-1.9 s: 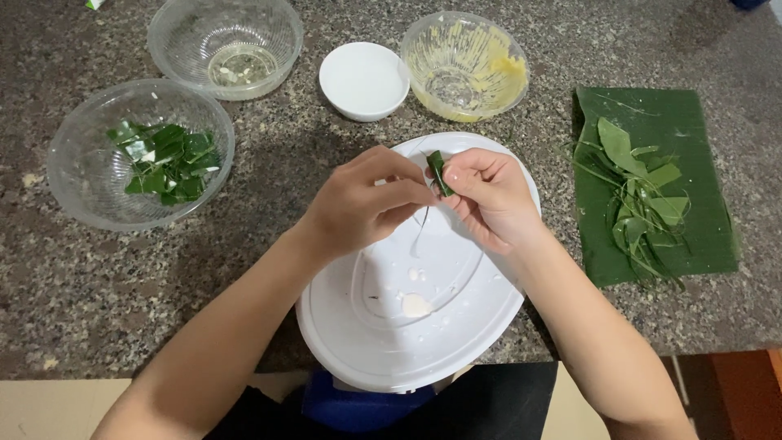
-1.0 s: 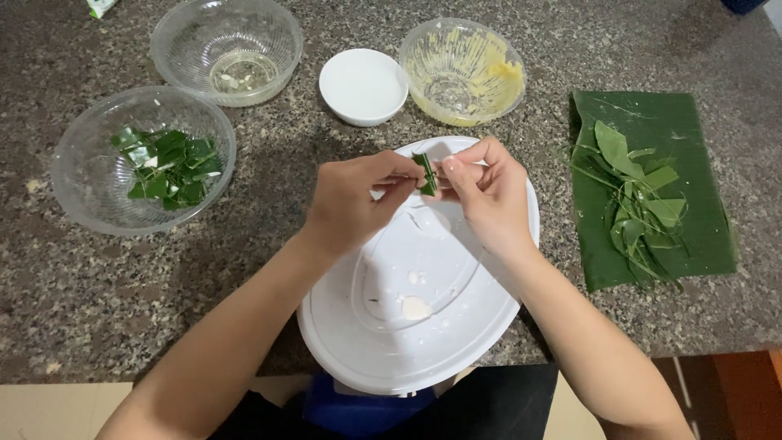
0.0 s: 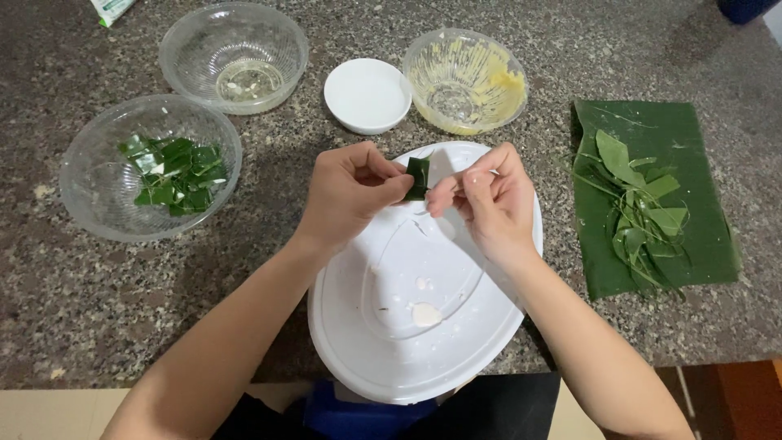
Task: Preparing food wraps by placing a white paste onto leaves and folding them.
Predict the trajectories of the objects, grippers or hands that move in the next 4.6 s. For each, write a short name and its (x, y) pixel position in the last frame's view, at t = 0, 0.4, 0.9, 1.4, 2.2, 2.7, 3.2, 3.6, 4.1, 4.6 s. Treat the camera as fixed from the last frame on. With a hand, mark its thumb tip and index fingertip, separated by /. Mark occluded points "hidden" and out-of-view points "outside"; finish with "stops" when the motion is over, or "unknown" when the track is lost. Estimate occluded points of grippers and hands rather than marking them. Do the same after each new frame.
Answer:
small folded green leaf wrap: (417, 178) (418, 181) (417, 183) (427, 185) (425, 206) (421, 212) (422, 217) (418, 218) (414, 212) (419, 209)
left hand: (411, 182)/(396, 179) (417, 189)/(401, 181) (413, 192)/(397, 183) (423, 197)/(409, 187) (424, 191)/(413, 185) (425, 198)/(429, 192) (423, 203)/(424, 196) (419, 201)/(423, 197) (414, 184)/(419, 182) (421, 186)/(420, 184)
right hand: (469, 167)/(473, 166) (427, 198)/(432, 176) (434, 189)/(435, 190) (433, 198)/(439, 199) (433, 201)/(442, 194) (425, 209)/(432, 165) (438, 198)/(435, 194) (430, 208)/(426, 186) (430, 205)/(430, 201) (435, 203)/(436, 196)

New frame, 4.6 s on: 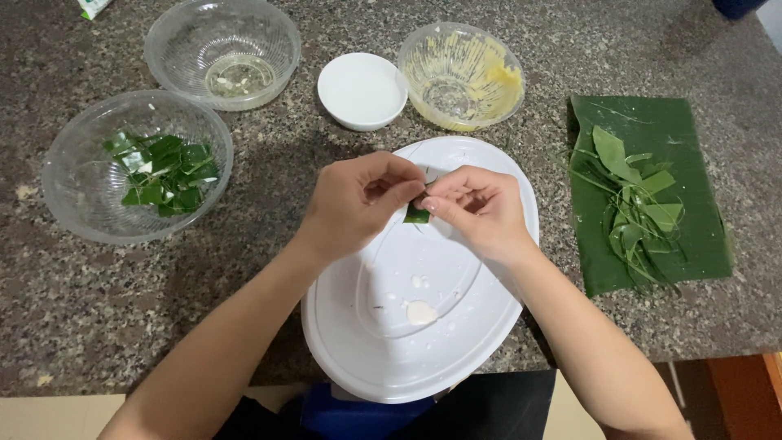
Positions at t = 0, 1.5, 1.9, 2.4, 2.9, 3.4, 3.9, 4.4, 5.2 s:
small folded green leaf wrap: (417, 210) (427, 200) (422, 193) (424, 185) (418, 187) (413, 181) (416, 191) (417, 254) (190, 140)
left hand: (419, 187)/(418, 185) (430, 201)/(430, 182) (418, 180)/(417, 172) (413, 172)/(414, 169) (410, 175)/(407, 173) (402, 168)/(398, 169) (406, 176)/(404, 173) (413, 244)/(417, 239) (172, 115)/(174, 113)
right hand: (433, 204)/(434, 197) (441, 197)/(443, 187) (443, 196)/(445, 195) (448, 198)/(452, 197) (453, 183)/(459, 180) (458, 184)/(462, 181) (493, 146)/(481, 136) (534, 117)/(576, 78) (534, 136)/(552, 94)

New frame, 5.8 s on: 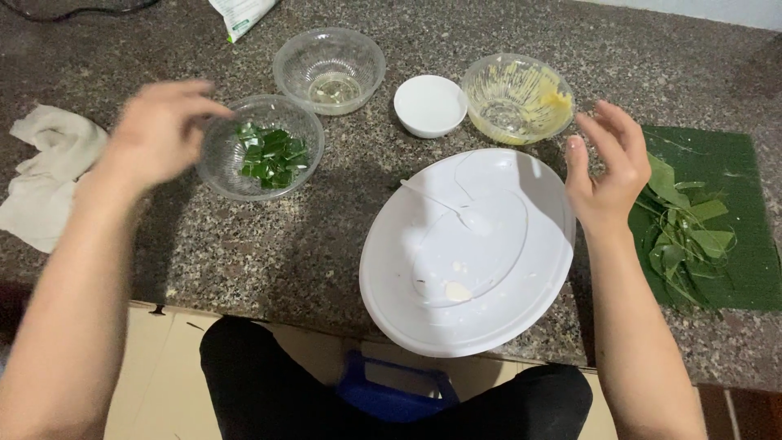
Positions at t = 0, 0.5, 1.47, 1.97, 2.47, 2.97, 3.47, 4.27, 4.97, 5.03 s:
beige cloth: (51, 171) (84, 202) hidden hidden (145, 216) (141, 214) (124, 214) (169, 223) (174, 232) (174, 231)
pile of green leaf scraps: (684, 227) (684, 227) (684, 227) (666, 224) (665, 219) (667, 233) stops
left hand: (182, 131)/(219, 115) (101, 227)/(103, 213) unknown
right hand: (574, 137)/(579, 121) (578, 224)/(650, 180) (628, 363)/(702, 306) (667, 189)/(690, 182) (654, 191)/(660, 185) (689, 251)/(685, 225) (647, 342)/(678, 306) (229, 305)/(225, 291) (238, 310)/(235, 278) (254, 284)/(232, 259)

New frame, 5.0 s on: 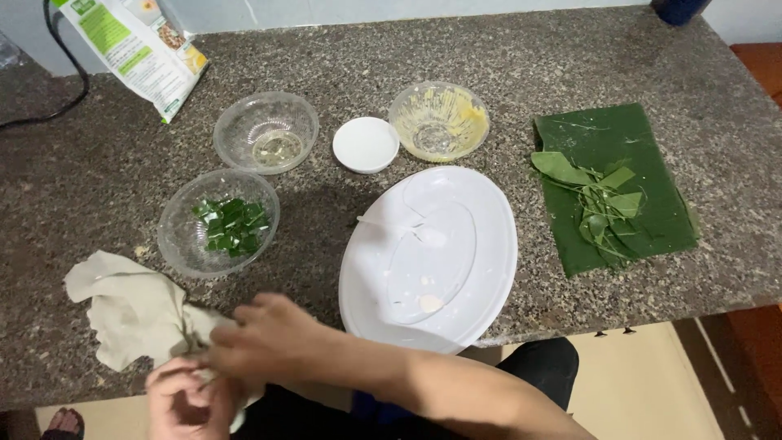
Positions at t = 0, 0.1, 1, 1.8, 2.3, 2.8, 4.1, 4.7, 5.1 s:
beige cloth: (147, 318) (145, 318) (42, 314) (222, 323) (178, 388) (104, 327) (265, 330) (448, 240) (450, 257)
large white oval plate: (428, 263) (428, 263) (428, 263) (428, 263) (428, 263) (428, 263) (484, 309) (649, 298) (640, 300)
left hand: (225, 384)/(194, 378) (240, 386)/(202, 368) (39, 319)/(39, 288) (260, 346)/(254, 325) (134, 368)/(138, 367) (90, 318)/(77, 267) (307, 325)/(299, 286) (481, 202)/(485, 165) (518, 251)/(538, 241)
right hand: (223, 373)/(214, 344) (234, 345)/(206, 328) (333, 253)/(328, 207) (526, 242)/(542, 209) (551, 275)/(576, 248) (550, 270)/(575, 244) (571, 300)/(573, 309) (775, 353)/(776, 361) (754, 346)/(755, 356)

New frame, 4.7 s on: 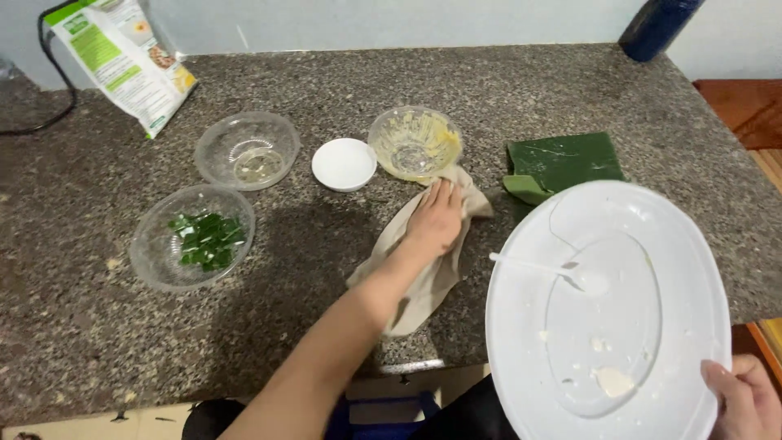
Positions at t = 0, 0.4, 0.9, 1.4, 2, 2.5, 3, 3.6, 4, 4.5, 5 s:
beige cloth: (418, 254) (416, 268) (251, 327) (237, 309) (227, 312) stops
large white oval plate: (607, 318) (598, 319) (514, 266) (547, 244) (548, 266) (544, 261) (490, 273) (458, 286) (417, 294) stops
left hand: (452, 219)/(456, 184) (482, 267)/(501, 258) (326, 301)/(333, 285) (297, 311)/(299, 255) (346, 378)/(350, 353) (360, 373)/(351, 335) (365, 369)/(363, 365) (361, 367)/(354, 366) (350, 322)/(345, 323) (367, 203)/(369, 213) (385, 194)/(382, 193)
right hand: (720, 373)/(721, 381) (700, 366)/(700, 376) (596, 286)/(596, 291) (635, 277)/(630, 280) (648, 306)/(643, 306) (642, 301)/(639, 304) (581, 295)/(579, 298) (541, 301)/(541, 304) (501, 332)/(502, 330) (543, 353)/(535, 332) (553, 334)/(556, 317)

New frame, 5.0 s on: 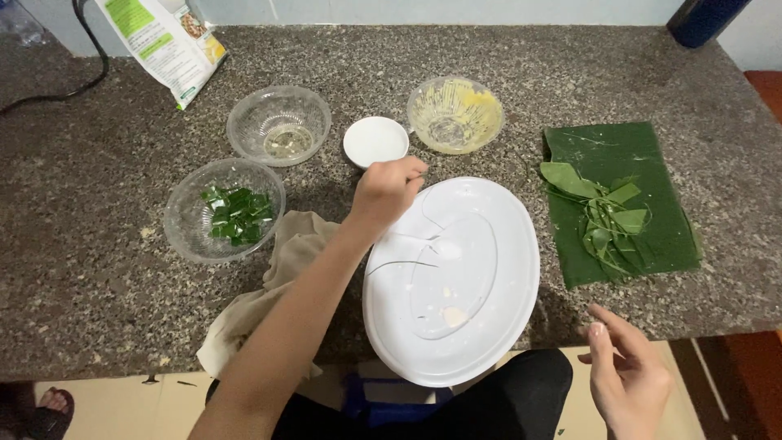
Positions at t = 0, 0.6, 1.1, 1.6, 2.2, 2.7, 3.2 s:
thin green leaf strip: hidden (407, 247) (433, 283) (385, 263) (419, 260) (426, 271) (425, 257)
left hand: (418, 180)/(416, 178) (392, 255)/(387, 223) (421, 289)/(410, 270) (360, 287)/(340, 271) (392, 268)/(382, 252) (423, 272)/(422, 263) (394, 276)/(401, 257)
right hand: (593, 329)/(595, 312) (566, 291)/(563, 288) (429, 292)/(432, 272) (444, 281)/(444, 270) (451, 261)/(449, 257) (434, 288)/(436, 253) (466, 256)/(462, 245)

